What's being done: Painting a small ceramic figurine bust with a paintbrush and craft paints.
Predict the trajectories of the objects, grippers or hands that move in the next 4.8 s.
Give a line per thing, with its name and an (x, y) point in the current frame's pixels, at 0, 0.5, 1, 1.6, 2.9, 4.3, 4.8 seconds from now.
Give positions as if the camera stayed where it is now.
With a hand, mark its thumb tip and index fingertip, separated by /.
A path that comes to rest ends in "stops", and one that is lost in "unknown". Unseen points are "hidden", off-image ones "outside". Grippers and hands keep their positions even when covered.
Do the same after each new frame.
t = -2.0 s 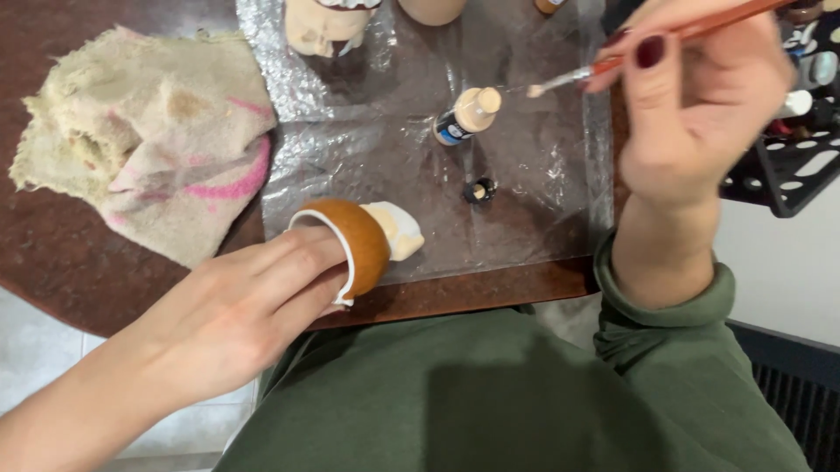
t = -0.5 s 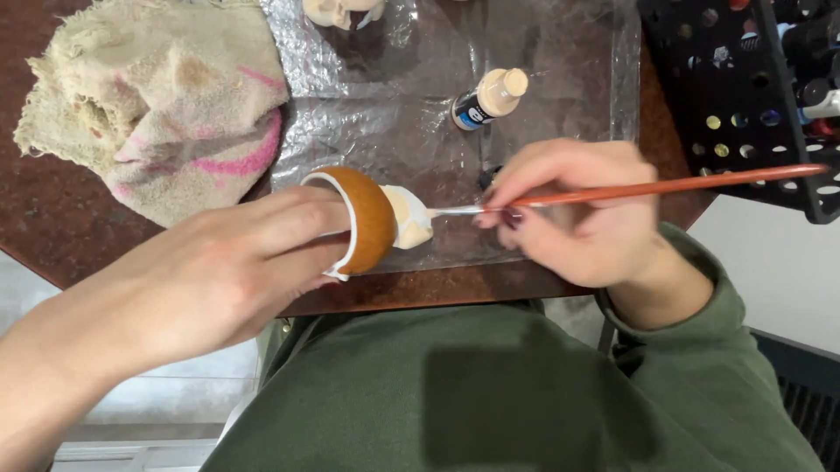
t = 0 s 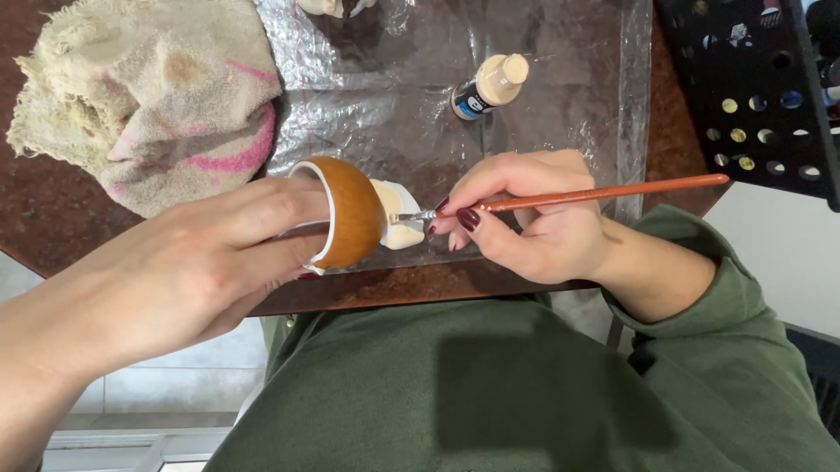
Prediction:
orange-handled paintbrush: (562, 198) (554, 198) (549, 192) (549, 193) (562, 185) (550, 167) (564, 167)
right hand: (471, 212)/(454, 206) (465, 213)/(449, 206) (465, 210)/(447, 206) (462, 213)/(447, 208) (467, 213)/(452, 206) (464, 205)/(450, 202) (462, 195)/(450, 194)

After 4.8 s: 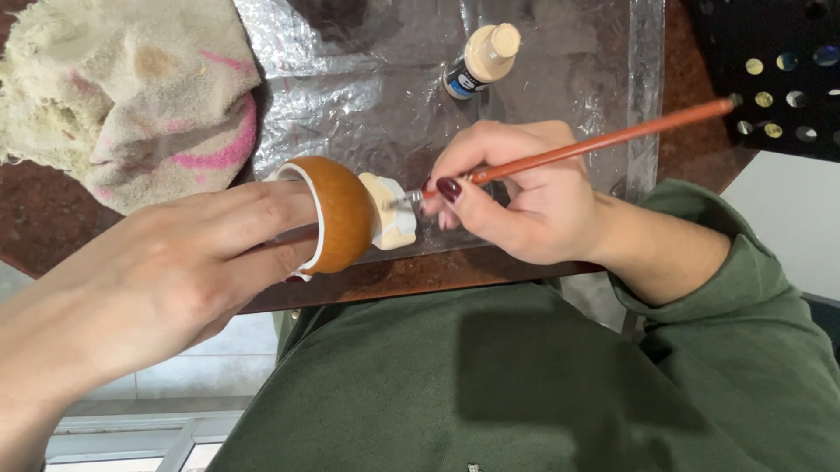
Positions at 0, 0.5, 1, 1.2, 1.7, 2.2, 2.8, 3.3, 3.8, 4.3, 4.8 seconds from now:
brown-haired ceramic bust with white crown: (345, 214) (346, 213) (351, 223) (360, 228) (356, 228) (356, 227) (357, 225) (350, 220) (350, 200) (347, 172) (366, 155)
orange-handled paintbrush: (564, 153) (561, 167) (559, 98) (515, 103) (519, 313) (536, 248) (572, 231) (675, 176) (710, 212) (714, 234) (715, 233)
left hand: (258, 288)/(312, 248) (260, 287)/(309, 252) (269, 294)/(317, 251) (280, 297)/(315, 257) (268, 299)/(312, 256) (269, 295)/(313, 253) (268, 293)/(312, 255) (261, 290)/(314, 245) (349, 299)/(314, 225) (378, 231)/(324, 191) (367, 226)/(345, 130)
right hand: (452, 188)/(440, 187) (451, 194)/(442, 195) (475, 148)/(464, 160) (447, 164)/(439, 174) (426, 254)/(425, 242) (442, 219)/(436, 215) (453, 216)/(453, 209) (625, 171)/(597, 144) (654, 199)/(644, 183) (656, 221)/(642, 204) (658, 219)/(643, 201)

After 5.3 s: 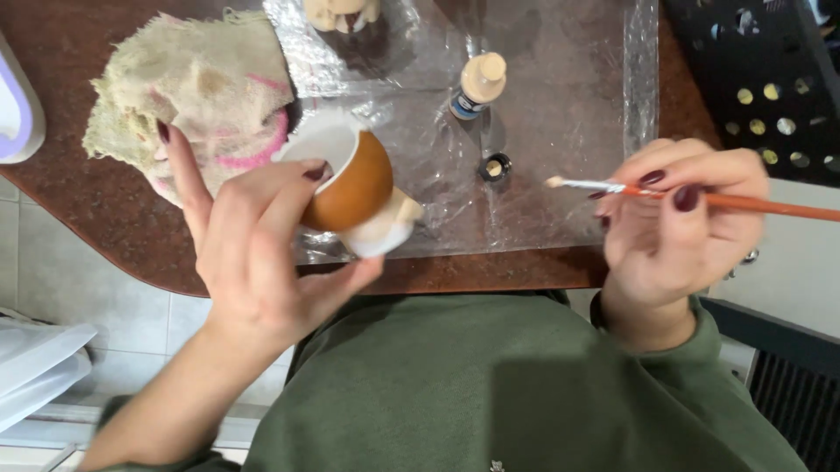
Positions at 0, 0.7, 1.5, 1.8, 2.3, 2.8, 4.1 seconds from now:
orange-handled paintbrush: (709, 199) (717, 14) outside (679, 63) (553, 213) (544, 211) (552, 220)
left hand: (388, 239)/(301, 177) (401, 232)/(298, 175) (408, 227)/(309, 164) (402, 235)/(310, 161) (406, 230)/(315, 154) (406, 232)/(312, 156) (403, 226)/(308, 156)
right hand: (682, 195)/(668, 184) (616, 17)/(621, 21) (555, 18)/(560, 18) (642, 43)/(646, 43) (467, 228)/(469, 199) (465, 224)/(469, 197) (474, 225)/(481, 202)

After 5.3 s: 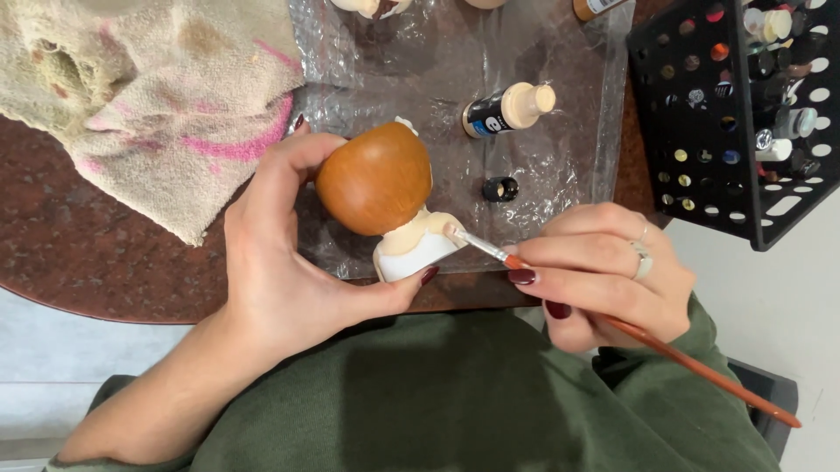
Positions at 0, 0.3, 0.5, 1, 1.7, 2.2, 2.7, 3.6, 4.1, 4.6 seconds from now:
brown-haired ceramic bust with white crown: (385, 195) (384, 195) (384, 196) (385, 199) (405, 214) (408, 225) (419, 248) (471, 109) (455, 151) (511, 182)
orange-handled paintbrush: (622, 326) (622, 336) (631, 351) (636, 354) (651, 336) (658, 306) (692, 296) (773, 302) (758, 279) (739, 269)
left hand: (421, 254)/(339, 148) (422, 250)/(341, 148) (423, 248)/(342, 148) (422, 253)/(337, 151) (441, 283)/(360, 220) (434, 285)/(368, 251) (391, 287)/(378, 285) (424, 161)/(457, 123) (441, 245)/(464, 180) (322, 69)/outside
right hand: (544, 275)/(538, 266) (549, 287)/(539, 272) (551, 294)/(541, 278) (554, 289)/(544, 278) (568, 291)/(572, 291) (593, 284)/(596, 272) (638, 281)/(638, 263) (749, 281)/(741, 263) (735, 263)/(720, 245) (718, 253)/(698, 237)

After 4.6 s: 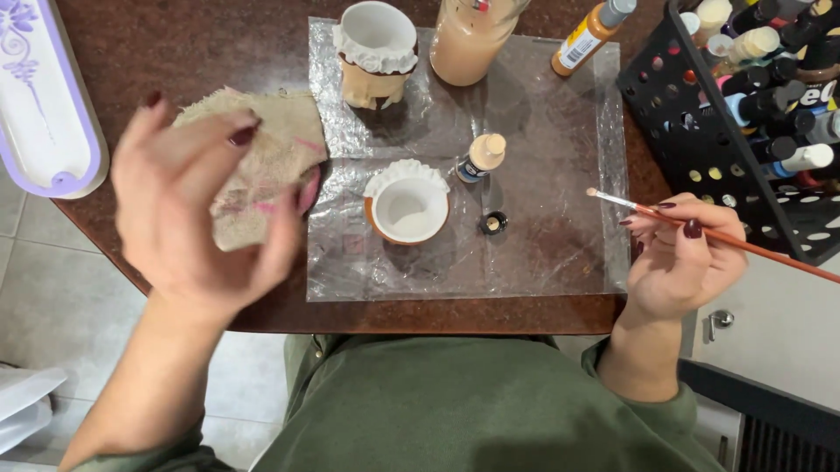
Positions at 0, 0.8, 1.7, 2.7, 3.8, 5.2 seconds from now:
brown-haired ceramic bust with white crown: (407, 203) (402, 182) (397, 229) (393, 316) (396, 270) (382, 265)
orange-handled paintbrush: (719, 235) (697, 227) (672, 228) (656, 178) (573, 134) (503, 249)
left hand: (287, 172)/(238, 138) (424, 246)/(420, 212) (386, 252)/(388, 238) (342, 374)/(362, 366) (360, 312)/(388, 297) (349, 302)/(370, 305)
right hand: (693, 224)/(673, 214) (683, 220)/(663, 213) (666, 222)/(645, 220) (649, 188)/(643, 174) (530, 146)/(525, 152) (473, 264)/(460, 260)

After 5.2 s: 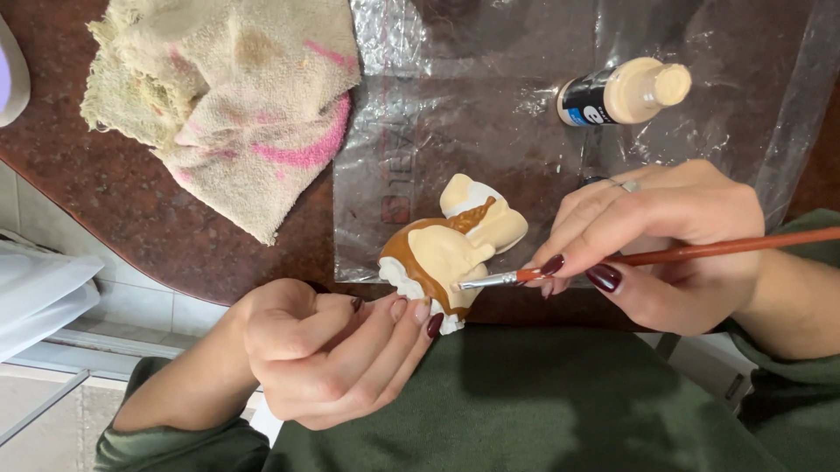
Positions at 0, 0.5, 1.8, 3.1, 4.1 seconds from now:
orange-handled paintbrush: (663, 256) (663, 258) (656, 260) (657, 267) (655, 300)
right hand: (595, 263)/(575, 259) (596, 264)/(572, 260) (594, 265)/(577, 260) (603, 265)/(580, 265) (613, 294)/(583, 278)

